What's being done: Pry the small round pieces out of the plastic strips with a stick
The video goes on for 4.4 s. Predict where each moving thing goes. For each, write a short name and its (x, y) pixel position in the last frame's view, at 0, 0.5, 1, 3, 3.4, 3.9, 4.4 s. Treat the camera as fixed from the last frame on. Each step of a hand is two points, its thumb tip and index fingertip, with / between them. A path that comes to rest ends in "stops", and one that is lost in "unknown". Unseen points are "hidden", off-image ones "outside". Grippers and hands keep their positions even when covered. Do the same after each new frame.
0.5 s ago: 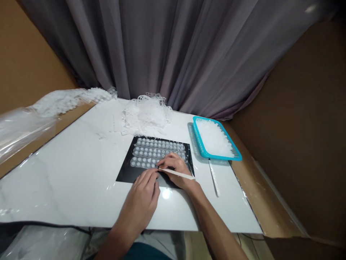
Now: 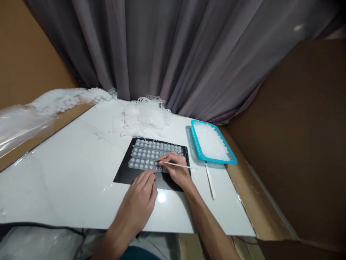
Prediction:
flat white stick: (178, 165) (177, 168) (175, 171) (174, 149) (174, 151) (174, 153) (174, 157)
left hand: (154, 183)/(159, 179) (156, 186)/(160, 175) (155, 187)/(160, 174) (152, 185)/(158, 173) (155, 186)/(161, 169) (158, 188)/(162, 167) (161, 190)/(166, 169)
right hand: (159, 162)/(163, 166) (158, 165)/(162, 169) (158, 164)/(158, 169) (159, 149)/(161, 154) (158, 151)/(162, 154) (159, 153)/(160, 156) (159, 154)/(160, 157)

